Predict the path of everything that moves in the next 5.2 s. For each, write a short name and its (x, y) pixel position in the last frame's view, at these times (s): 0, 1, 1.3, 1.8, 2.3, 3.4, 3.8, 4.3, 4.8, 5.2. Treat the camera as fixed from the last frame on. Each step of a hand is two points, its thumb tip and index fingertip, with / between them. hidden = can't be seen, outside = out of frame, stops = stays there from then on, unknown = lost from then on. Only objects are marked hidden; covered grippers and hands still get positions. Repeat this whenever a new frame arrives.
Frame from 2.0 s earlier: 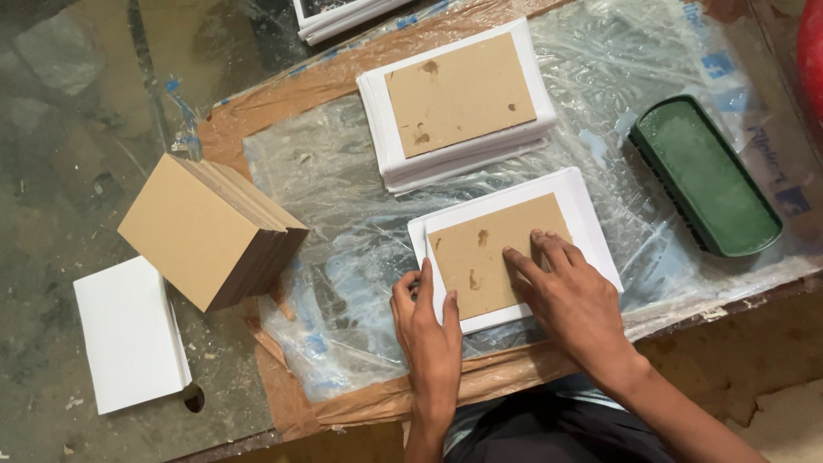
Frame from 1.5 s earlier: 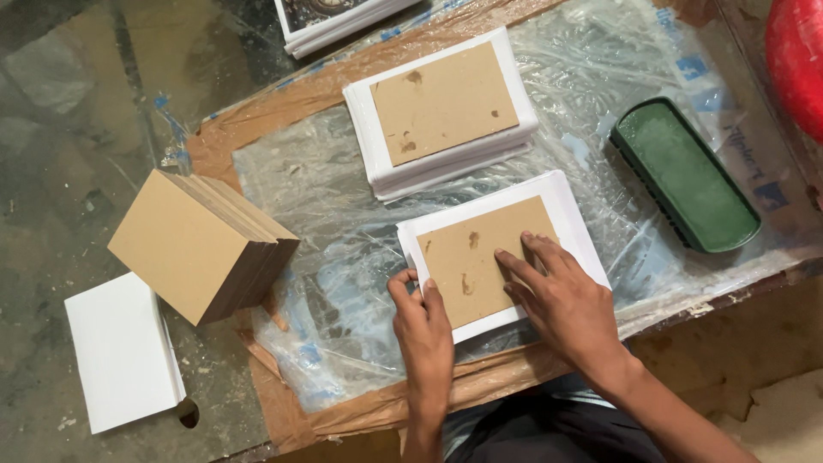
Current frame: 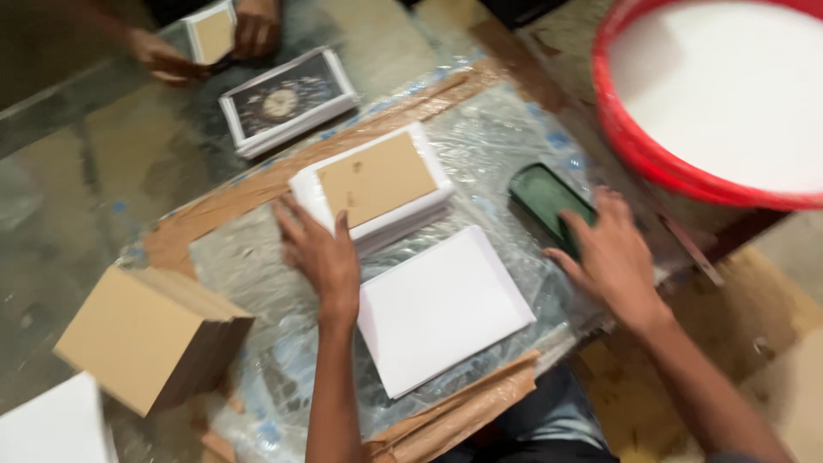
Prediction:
green scrub brush: (561, 212) (602, 211) (579, 241) (592, 198) (578, 231) (420, 320) (547, 254) (474, 291) (319, 380) (555, 196)
left hand: (351, 213)/(289, 190) (413, 367)/(383, 303) (413, 369)/(382, 309) (414, 365)/(380, 306) (414, 367)/(382, 306) (411, 380)/(366, 310) (381, 381)/(385, 316) (578, 359)/(567, 338) (555, 357)/(569, 322) (238, 341)/(168, 353)
right hand: (547, 247)/(563, 202) (578, 224)/(618, 187) (540, 253)/(590, 229) (561, 211)/(604, 182) (571, 266)/(578, 220) (414, 356)/(407, 306) (527, 281)/(532, 232) (455, 321)/(483, 246) (308, 421)/(317, 342) (541, 235)/(567, 191)

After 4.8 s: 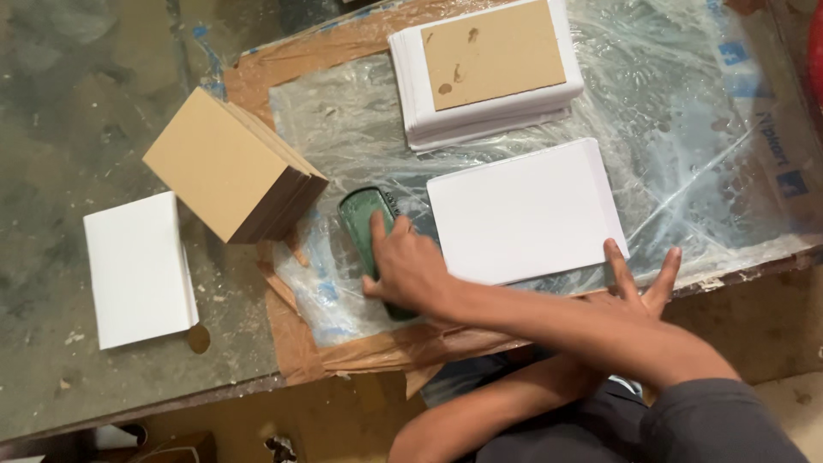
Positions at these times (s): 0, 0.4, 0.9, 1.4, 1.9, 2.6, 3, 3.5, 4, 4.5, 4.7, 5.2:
green scrub brush: (381, 251) (705, 111) (725, 136) (725, 136) (725, 136) (725, 136) (725, 136) (725, 136) (725, 136) (725, 136) (721, 127) outside
brown cardboard piece: (215, 165) (215, 165) (192, 141) (533, 207) (528, 216) (529, 210) (528, 211) (530, 201) (511, 95) (496, 48) stops
left hand: (633, 290)/(669, 257) (316, 187)/(247, 181) (233, 138)/(226, 164) (495, 257)/(508, 226) (490, 279)/(511, 242) (471, 211)/(441, 190) (455, 203)/(445, 202) (494, 245)/(453, 196) (462, 152)/(424, 97) (433, 93)/(376, 37) (470, 172)/(441, 112) (466, 256)/(446, 191)
right hand: (364, 286)/(385, 214) (670, 154)/(729, 106) (642, 229)/(657, 186) (612, 227)/(602, 200) (609, 244)/(599, 214) (539, 240)/(535, 198) (538, 238)/(537, 197) (572, 237)/(569, 199) (651, 249)/(656, 210) (663, 207)/(689, 152) (692, 175)/(731, 115) outside

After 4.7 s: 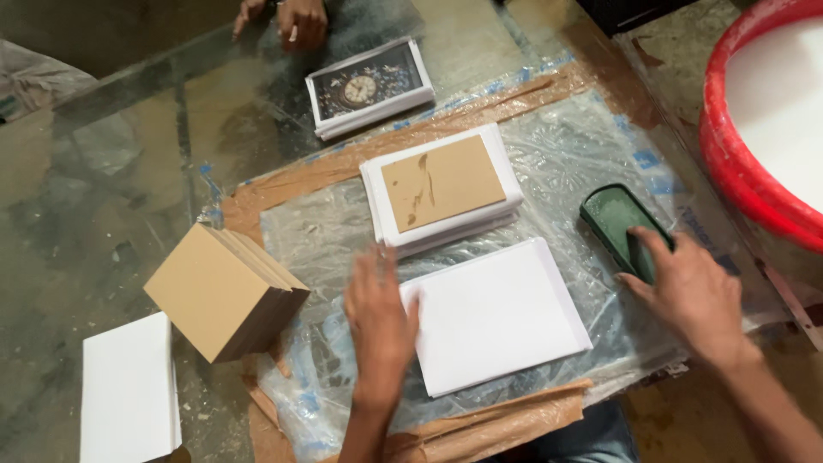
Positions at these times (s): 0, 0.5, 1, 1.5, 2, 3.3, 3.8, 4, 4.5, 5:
green scrub brush: (633, 238) outside outside (586, 221) (605, 219) (655, 215) (485, 294) (616, 276) (522, 298) (348, 359)
left hand: (418, 295)/(384, 246) (430, 371)/(406, 306) (433, 372)/(411, 305) (430, 371)/(409, 303) (432, 367)/(409, 299) (430, 368)/(408, 302) (427, 374)/(407, 306) (426, 372)/(404, 311) (606, 407)/(603, 392) (588, 435)/(589, 385)
right hand: (619, 282)/(638, 227) outside outside (575, 265)/(581, 211) (598, 252)/(603, 207) (632, 240)/(673, 197) (476, 333)/(476, 272) (586, 299)/(613, 243) (498, 329)/(527, 255) (350, 407)/(353, 328)

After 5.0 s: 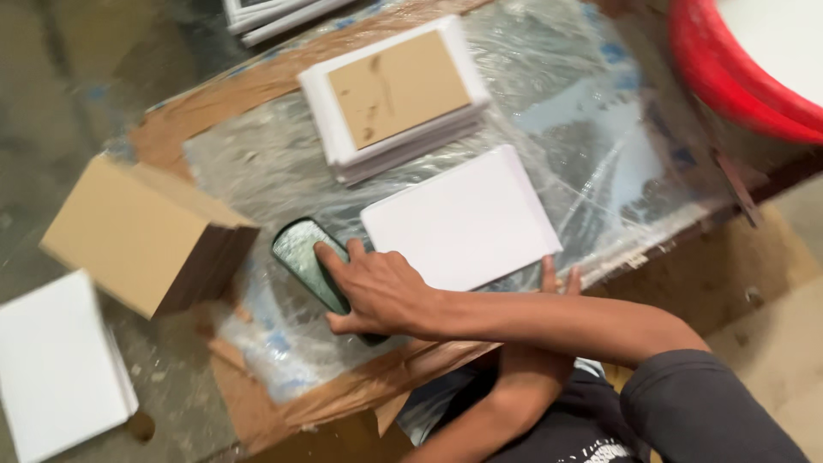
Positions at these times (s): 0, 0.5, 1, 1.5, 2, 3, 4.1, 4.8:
green scrub brush: (324, 273) (478, 201) (635, 97) (618, 124) stops
brown cardboard piece: (125, 235) (125, 235) (125, 235) (114, 214) (479, 230) (466, 229) (466, 230) (470, 236)
left hand: (568, 319)/(572, 273) (431, 322)/(429, 302) (168, 270)/(130, 275) (182, 202)/(141, 246) (446, 277)/(451, 247) (412, 236)/(374, 208) (437, 265)/(398, 233) (437, 273)/(391, 241)
right hand: (331, 321)/(325, 241) (474, 249)/(484, 194) (616, 140)/(646, 102) (579, 223)/(572, 197) (548, 226)/(537, 200) (480, 251)/(465, 219) (478, 247)/(472, 216) (528, 316)/(507, 306)

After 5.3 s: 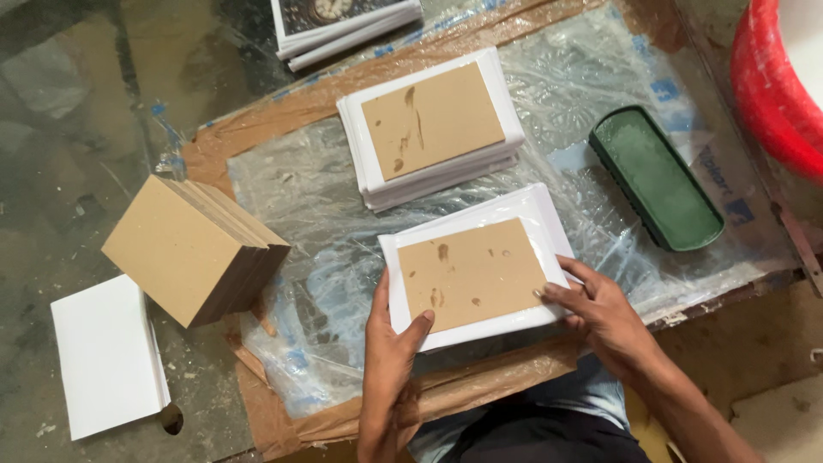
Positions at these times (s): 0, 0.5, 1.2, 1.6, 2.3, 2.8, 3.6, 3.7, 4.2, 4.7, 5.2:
green scrub brush: (657, 179) (657, 179) (623, 191) (447, 286) (529, 246) (343, 327) (651, 184) stops
brown cardboard piece: (473, 275) (417, 109) hidden hidden hidden hidden hidden hidden hidden hidden hidden
brown cardboard piece: (172, 251) (172, 251) (172, 251) (172, 251) (172, 251) (172, 251) (142, 242) (107, 220) (470, 273) (471, 274) (476, 274)
left hand: (432, 312)/(395, 265) (382, 150)/(325, 99) (420, 337)/(392, 270) (418, 338)/(393, 273) (593, 349)/(599, 301) (572, 396)/(575, 343) (185, 239)/(160, 268) (160, 300)/(138, 279) (430, 346)/(438, 307) (429, 329)/(412, 293) (424, 317)/(399, 285)
right hand: (543, 285)/(542, 259) (474, 123)/(490, 67) (613, 242)/(621, 175) (445, 330)/(436, 274) (510, 300)/(550, 210) (355, 370)/(351, 286) (549, 303)/(544, 277) (541, 312)/(531, 285) (540, 297)/(542, 265) (536, 298)/(528, 262) (492, 311)/(478, 282)

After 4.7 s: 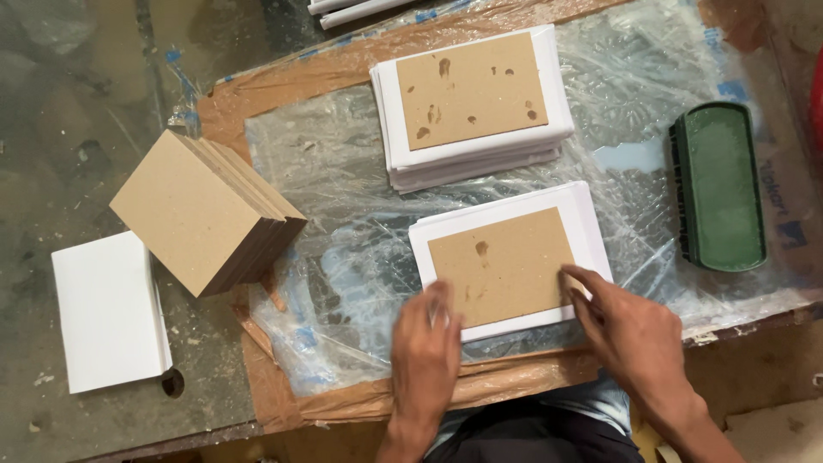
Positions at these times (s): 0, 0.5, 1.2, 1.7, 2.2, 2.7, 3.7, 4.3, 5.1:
green scrub brush: (719, 186) (719, 186) (719, 186) (719, 186) (719, 186) (719, 186) (719, 186) (719, 186) (550, 214)
brown cardboard piece: (503, 268) (510, 267) (500, 270) (500, 275) (511, 271) (510, 272) (458, 96) stops
left hand: (455, 320)/(440, 281) (452, 306)/(428, 271) (446, 295)/(428, 273) (467, 312)/(429, 264) (468, 310)/(421, 255) (459, 302)/(428, 241) (415, 250)/(380, 217) (417, 266)/(382, 229) (445, 321)/(421, 253)
right hand: (573, 299)/(568, 261) (526, 308)/(514, 276) (518, 307)/(508, 279) (565, 318)/(556, 287) (555, 372)/(540, 330) (570, 281)/(565, 243) (587, 208)/(606, 162) (548, 302)/(563, 249) (519, 262)/(542, 184)

